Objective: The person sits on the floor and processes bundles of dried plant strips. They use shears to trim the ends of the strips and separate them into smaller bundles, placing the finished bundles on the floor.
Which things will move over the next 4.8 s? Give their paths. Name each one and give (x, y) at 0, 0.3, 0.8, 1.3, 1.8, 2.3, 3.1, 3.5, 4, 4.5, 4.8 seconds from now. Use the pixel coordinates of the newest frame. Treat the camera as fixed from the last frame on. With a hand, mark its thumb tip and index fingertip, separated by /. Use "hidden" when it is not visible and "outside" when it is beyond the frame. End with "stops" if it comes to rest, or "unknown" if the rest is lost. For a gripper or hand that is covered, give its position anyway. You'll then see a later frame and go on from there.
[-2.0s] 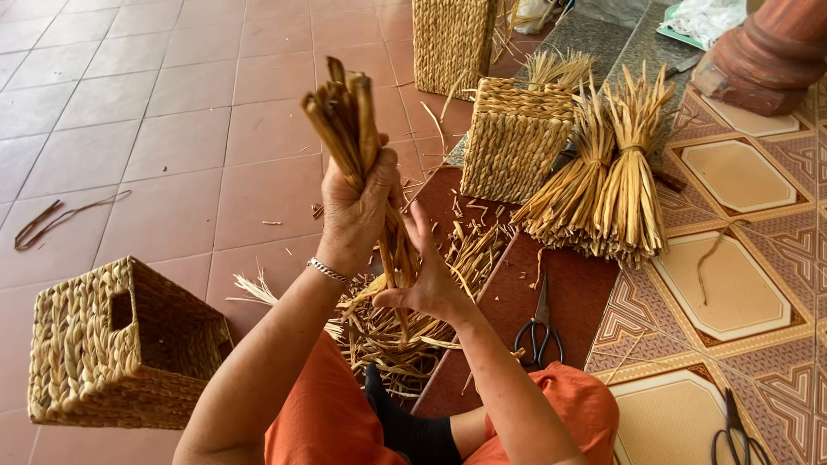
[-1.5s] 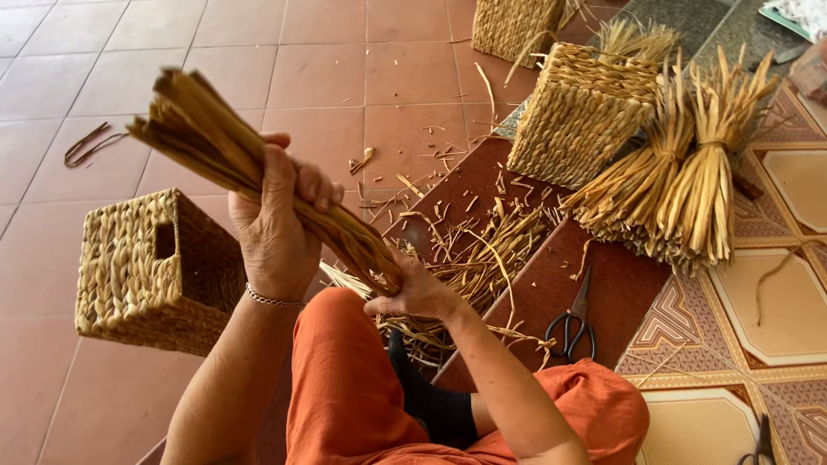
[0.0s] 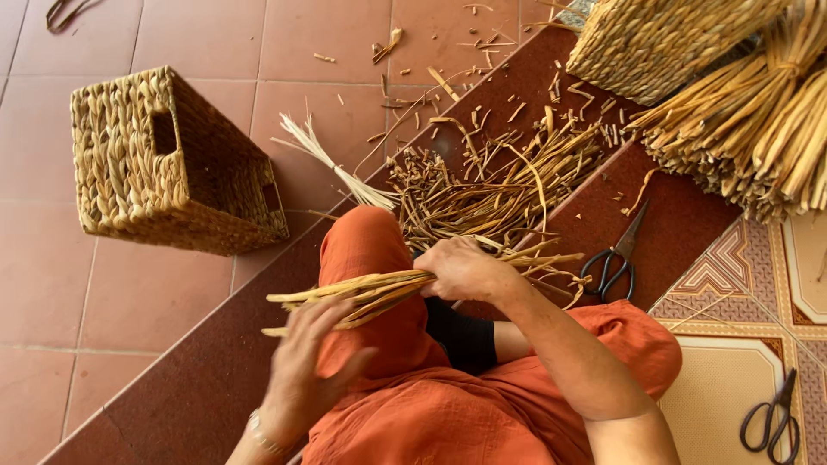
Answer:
bundle of long brownish dried strips: (401, 284) (402, 267) (380, 247) (377, 240) (389, 234) (384, 235) (382, 239) (381, 239) (375, 233) (377, 237) (382, 242)
large black-handled shears: (618, 254) (618, 254) (611, 265) (626, 254) (523, 276) (516, 269) (519, 250) (492, 284) (479, 292) (466, 289) (472, 279)
dried strip tied in a loop: (553, 287) (553, 287) (553, 287) (576, 291) (555, 280) (548, 280) (537, 279) stops
left hand: (368, 355)/(343, 306) (419, 278)/(415, 226) (400, 232)/(411, 236) (399, 227)/(407, 236) (408, 229)/(413, 237) (404, 230)/(414, 233) (403, 236)/(412, 239) (405, 233)/(411, 239) (396, 229)/(412, 227) (395, 231)/(413, 235) (403, 235)/(419, 241)
right hand: (425, 293)/(427, 282) (436, 266)/(430, 256) (595, 277)/(617, 269) (603, 251)/(621, 254) (516, 293)/(503, 255) (513, 278)/(497, 256) (520, 260)/(501, 237) (479, 300)/(488, 252) (507, 299)/(454, 284) (479, 304)/(445, 269) (484, 290)/(450, 260)

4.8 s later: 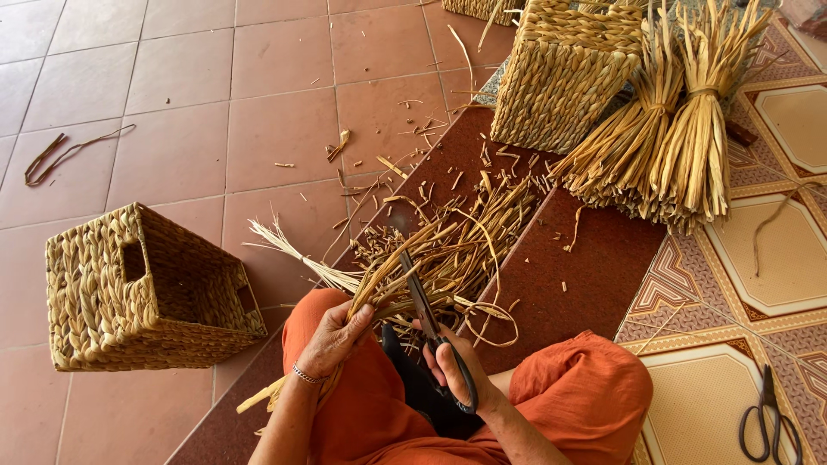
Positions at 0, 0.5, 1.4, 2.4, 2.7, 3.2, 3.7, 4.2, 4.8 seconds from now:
bundle of long brownish dried strips: (349, 318) (337, 313) (333, 310) (319, 311) (319, 309) (321, 311) (315, 311) (311, 314) (306, 314)
large black-handled shears: (434, 336) (455, 336) (416, 355) (444, 348) (456, 344) (433, 327) (434, 354) (456, 339) (473, 320)
left hand: (367, 308)/(385, 310) (352, 300)/(369, 304) (346, 301)/(360, 306) (330, 300)/(337, 315) (327, 299)/(336, 310) (333, 302)/(338, 315) (326, 301)/(340, 305) (314, 306)/(326, 309) (309, 306)/(327, 299)
right hand: (445, 344)/(415, 322) (470, 346)/(438, 324) (448, 334)/(393, 365) (459, 343)/(427, 342) (453, 342)/(441, 346) (410, 356)/(438, 319) (419, 360)/(436, 372) (484, 328)/(436, 344) (480, 309)/(454, 320)

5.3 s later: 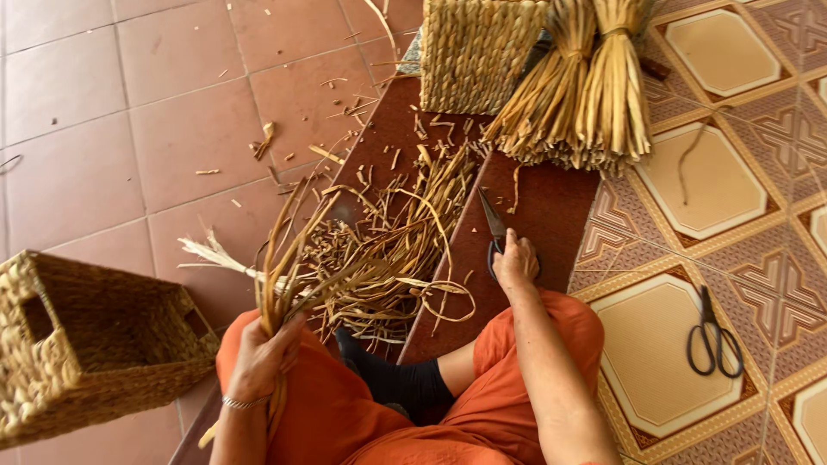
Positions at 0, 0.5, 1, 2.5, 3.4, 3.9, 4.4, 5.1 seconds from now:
bundle of long brownish dried strips: (274, 325) (270, 289) (309, 198) (684, 281) (695, 264) stops
thin pale stick: hidden hidden hidden hidden (595, 273) outside hidden hidden
left hand: (299, 319)/(299, 323) (300, 277)/(304, 266) (296, 108)/(308, 126) (404, 307)/(403, 294) (369, 306)/(366, 298) unknown
right hand: (492, 251)/(508, 222) (348, 385)/(345, 289) (328, 368)/(333, 309) (607, 300)/(632, 308) (586, 272)/(588, 276) outside (627, 338)/(629, 331) (423, 290)/(426, 283)

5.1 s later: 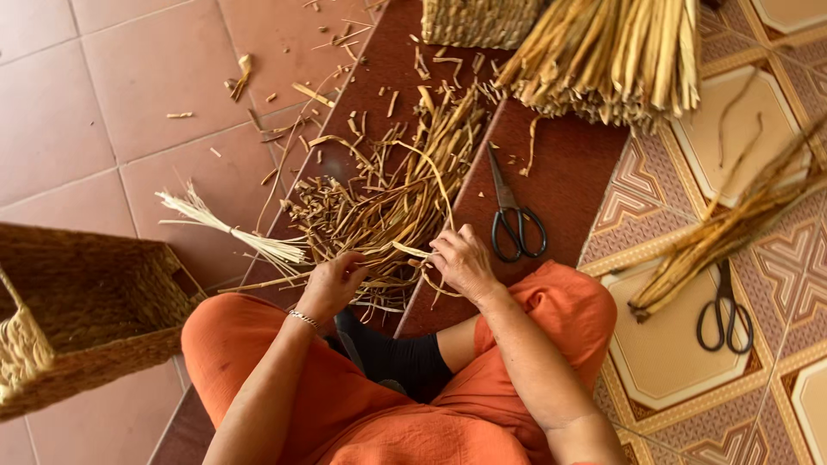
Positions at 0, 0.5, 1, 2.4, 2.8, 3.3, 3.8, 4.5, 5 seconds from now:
small bunch of golden dried strips: hidden hidden (321, 220) (332, 219) (336, 210) (350, 225) (400, 236) (443, 246) (492, 244)
dried strip tied in a loop: (439, 271) (411, 262) hidden (452, 240) stops
left hand: (367, 268)/(364, 254) (393, 264)/(384, 235) (322, 225)/(332, 228) (338, 215)/(347, 209) (345, 213)/(354, 209) (347, 203)/(358, 199) (395, 247)/(407, 235) (420, 268)/(415, 275) (381, 298)/(377, 297)
right hand: (426, 253)/(429, 245) (401, 266)/(405, 262) (452, 225)/(459, 222) (407, 214)/(424, 226) (405, 191)/(410, 209) (375, 299)/(365, 299) (416, 235)/(391, 221) (500, 197)/(482, 203) (580, 179)/(565, 185)

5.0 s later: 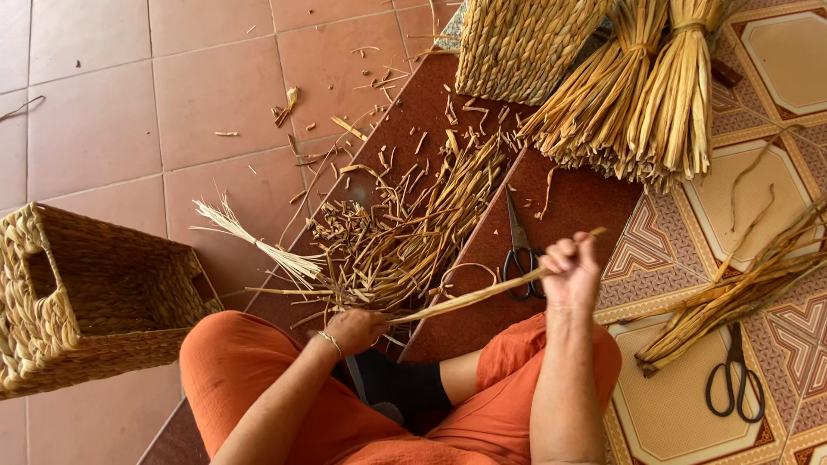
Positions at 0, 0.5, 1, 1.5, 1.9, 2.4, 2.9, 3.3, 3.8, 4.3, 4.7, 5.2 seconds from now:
small bunch of golden dried strips: (504, 287) (490, 290) (488, 287) (484, 277) (472, 263) (508, 262) (465, 284) (492, 292) (511, 293) (494, 280) (447, 286) (428, 295)
short dark brown strip: hidden hidden hidden (438, 225) (427, 296) (305, 226) (339, 240) (226, 253) hidden hidden hidden hidden
left hand: (389, 328)/(385, 326) (432, 245)/(427, 244) (428, 239)/(419, 201) (419, 229)/(425, 230) (419, 297)/(421, 283) (319, 246)/(332, 237) (347, 241)/(361, 240) (259, 263)/(205, 237) (428, 257)/(428, 250) (414, 253)/(409, 249) (394, 269)/(400, 276) (392, 306)/(399, 307)
right hand: (594, 233)/(579, 237) (505, 235)/(490, 236) (500, 237)/(485, 237) (485, 227)/(471, 226) (489, 223)/(474, 216) (550, 215)/(535, 215) (470, 236)/(453, 244) (504, 233)/(483, 239) (529, 239)/(505, 245) (503, 231)/(483, 237) (443, 242)/(423, 247) (432, 239)/(439, 243)

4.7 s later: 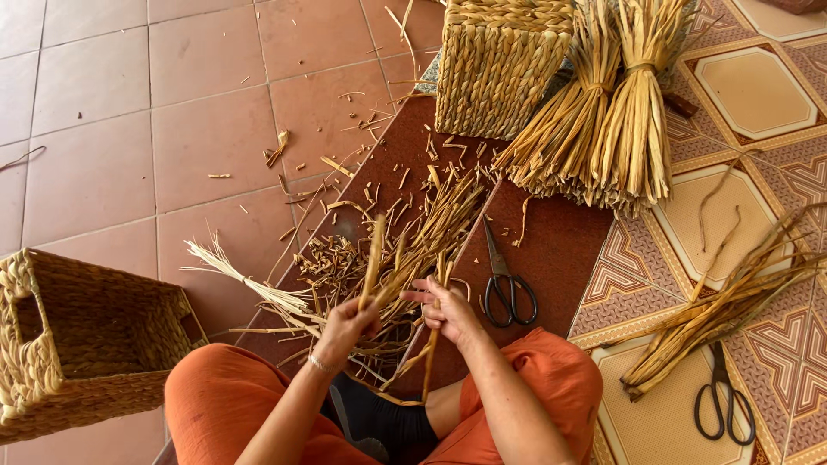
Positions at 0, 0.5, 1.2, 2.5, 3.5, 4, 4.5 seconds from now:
small bunch of golden dried strips: (433, 316) (414, 326) (402, 342) (395, 301) (383, 332) (383, 308) (361, 310)
left hand: (380, 301)/(386, 308) (379, 338)/(386, 339) (351, 319)/(361, 315) (374, 289)/(387, 282) (383, 329)/(391, 308) (308, 297)/(317, 294) (360, 287)/(370, 283)
right hand: (427, 273)/(408, 278) (417, 270)/(424, 274) (406, 308)/(402, 308) (393, 299)/(386, 300) (435, 265)/(434, 250) (459, 264)/(455, 248) (382, 318)/(375, 314)

